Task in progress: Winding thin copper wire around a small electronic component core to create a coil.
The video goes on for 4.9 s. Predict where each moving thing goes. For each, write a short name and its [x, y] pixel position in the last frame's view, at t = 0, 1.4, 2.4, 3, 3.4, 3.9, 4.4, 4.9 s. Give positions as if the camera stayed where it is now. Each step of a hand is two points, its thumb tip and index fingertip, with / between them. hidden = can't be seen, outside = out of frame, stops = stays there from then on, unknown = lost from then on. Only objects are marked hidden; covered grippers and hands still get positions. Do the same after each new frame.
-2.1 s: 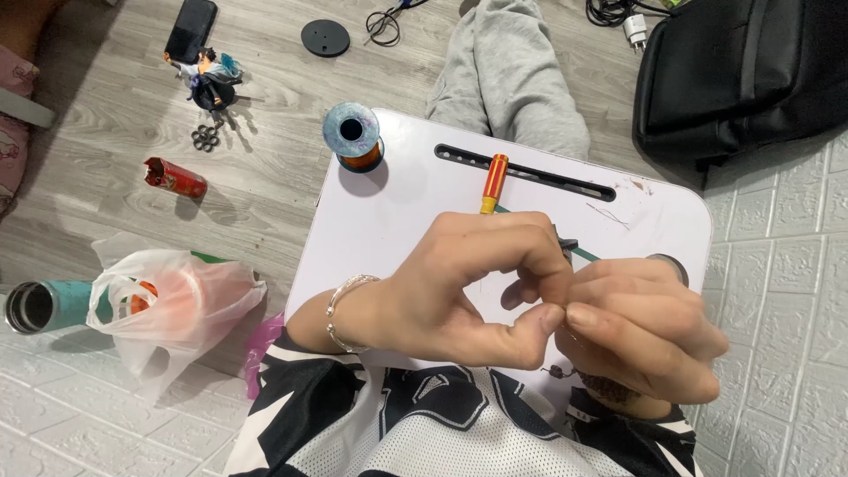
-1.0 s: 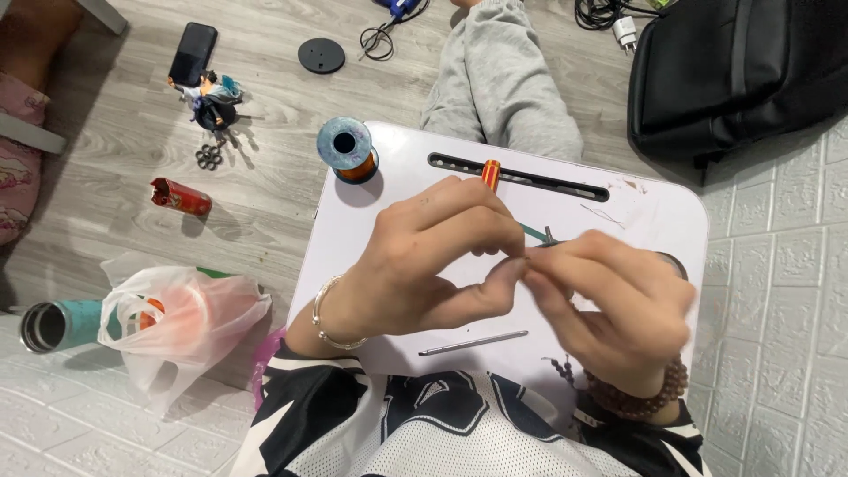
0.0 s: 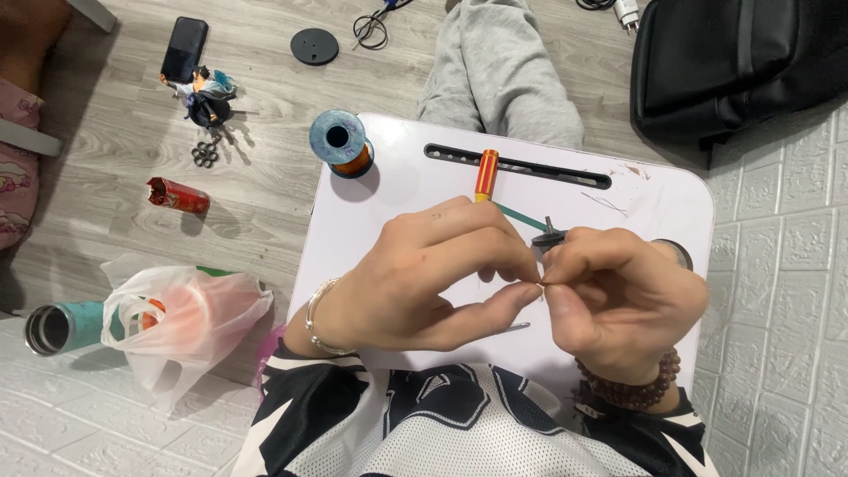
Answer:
thin copper wire: [541, 286] [546, 282] [555, 279] [555, 282] [553, 278] [546, 266] [535, 210] [548, 257]
left hand: [526, 295]/[525, 279] [521, 281]/[522, 260] [533, 299]/[543, 278] [537, 299]/[540, 289] [532, 297]/[550, 262] [524, 280]/[526, 263] [527, 267]/[526, 254] [533, 264]/[536, 253]
right hand: [553, 295]/[557, 272] [559, 287]/[567, 271] [568, 285]/[571, 267] [567, 289]/[569, 274] [564, 283]/[570, 267] [541, 272]/[548, 253] [529, 266]/[538, 256] [544, 268]/[560, 246]

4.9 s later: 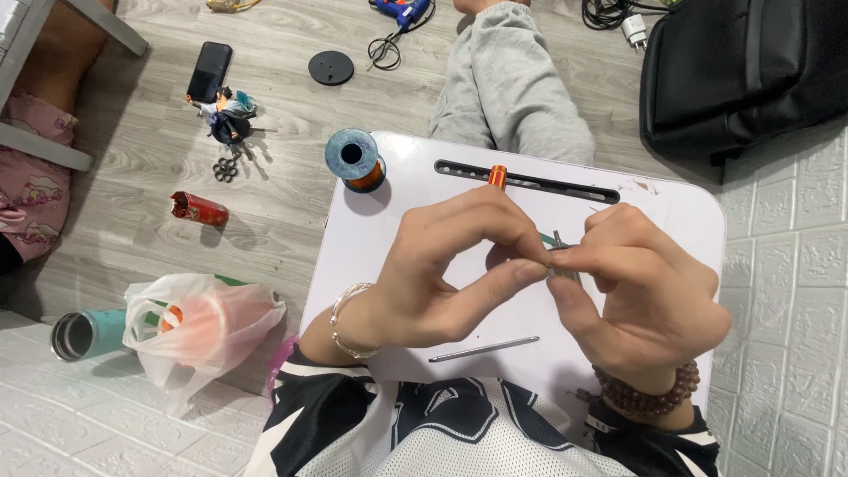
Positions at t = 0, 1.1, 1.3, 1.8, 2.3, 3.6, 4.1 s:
thin copper wire: [550, 268] [544, 266] [540, 221] [556, 199] [550, 226] [571, 289] [555, 225]
left hand: [535, 275]/[537, 264] [526, 271]/[530, 264] [526, 262]/[531, 253] [544, 279]/[551, 282] [549, 282]/[553, 287] [549, 303]/[560, 288] [532, 285]/[535, 270]
right hand: [548, 279]/[563, 258] [549, 273]/[554, 261] [548, 272]/[561, 256] [554, 288]/[575, 276] [543, 294]/[575, 292] [575, 291]/[590, 283] [537, 293]/[539, 288]

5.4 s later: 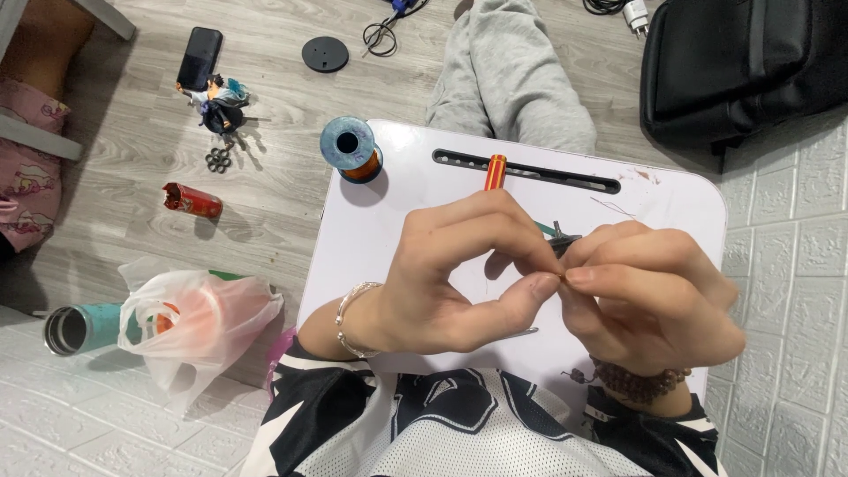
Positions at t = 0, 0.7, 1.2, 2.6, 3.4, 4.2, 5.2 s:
thin copper wire: [560, 276] [563, 283] [559, 289] [559, 288] [556, 293] [561, 304] [549, 273]
left hand: [543, 289]/[547, 276] [545, 296]/[545, 290] [542, 304]/[544, 295] [540, 304]/[538, 297] [541, 307]/[542, 298] [539, 304]/[545, 292] [529, 273]/[545, 263]
right hand: [557, 284]/[583, 276] [551, 285]/[579, 283] [547, 299]/[571, 293] [544, 299]/[571, 295] [546, 313]/[568, 298] [569, 311]/[581, 276] [565, 290]/[568, 274]

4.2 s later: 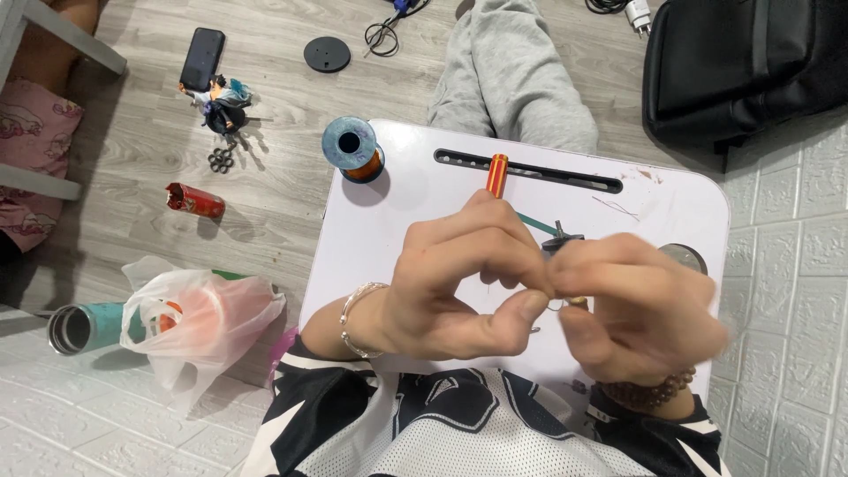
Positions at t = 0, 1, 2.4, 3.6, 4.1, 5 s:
thin copper wire: [554, 305] [543, 274] [647, 300] [669, 251] [594, 218] [479, 162]
left hand: [533, 305]/[537, 293] [522, 274]/[537, 264] [542, 270]/[546, 265] [552, 306]/[551, 295] [552, 318]/[542, 308] [542, 293]/[538, 276]
right hand: [563, 311]/[574, 277] [559, 291]/[562, 275] [571, 284]/[583, 269] [580, 297]/[587, 286] [564, 296]/[569, 271] [551, 293]/[572, 287]

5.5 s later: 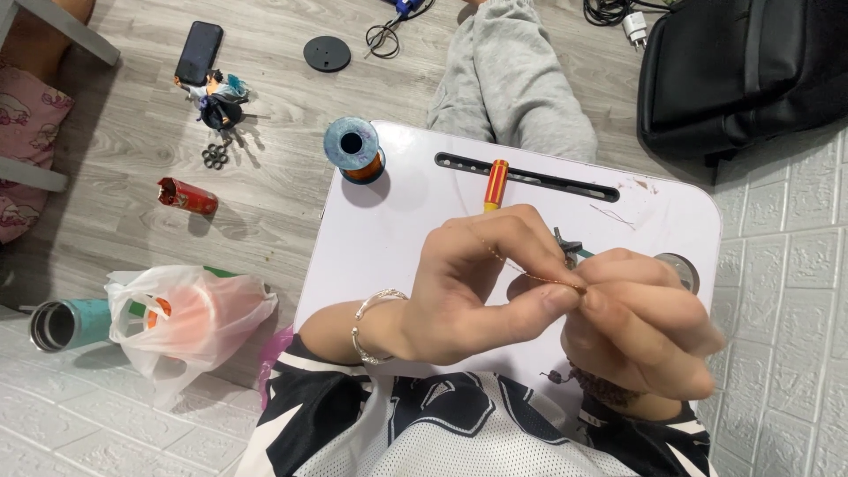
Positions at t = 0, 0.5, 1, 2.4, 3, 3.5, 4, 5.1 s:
thin copper wire: [488, 238] [433, 202] [415, 179] [392, 179] [401, 176] [408, 181] [437, 202] [466, 183]
left hand: [560, 305]/[562, 289] [550, 303]/[555, 294] [552, 311]/[552, 300] [551, 310]/[553, 300] [556, 319]/[563, 302] [552, 320]/[561, 305] [550, 333]/[555, 315] [548, 319]/[551, 305]
right hand: [570, 314]/[583, 303] [566, 304]/[573, 305] [551, 300]/[565, 313] [554, 309]/[570, 313] [554, 316]/[577, 315] [563, 310]/[577, 321] [572, 335]/[581, 332] [562, 344]/[573, 324]

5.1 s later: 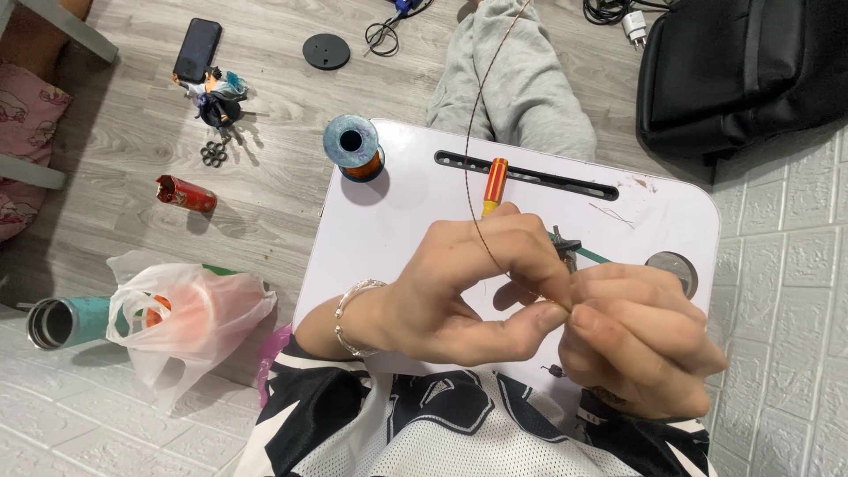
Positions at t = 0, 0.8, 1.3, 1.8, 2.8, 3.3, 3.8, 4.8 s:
thin copper wire: [466, 179] [461, 192] [490, 194] [526, 208] [554, 222] [548, 271] [625, 274] [589, 298]
left hand: [549, 316]/[553, 301] [553, 298]/[565, 284] [561, 319]/[569, 308] [541, 318]/[535, 309] [543, 300]/[540, 291] [545, 283]/[554, 282] [592, 312]/[604, 310] [575, 310]/[580, 294]
right hand: [563, 341]/[574, 321] [570, 320]/[592, 302] [582, 325]/[592, 295] [555, 306]/[563, 304] [531, 292]/[551, 287] [557, 281]/[555, 289] [593, 322]/[582, 313] [586, 310]/[608, 289]

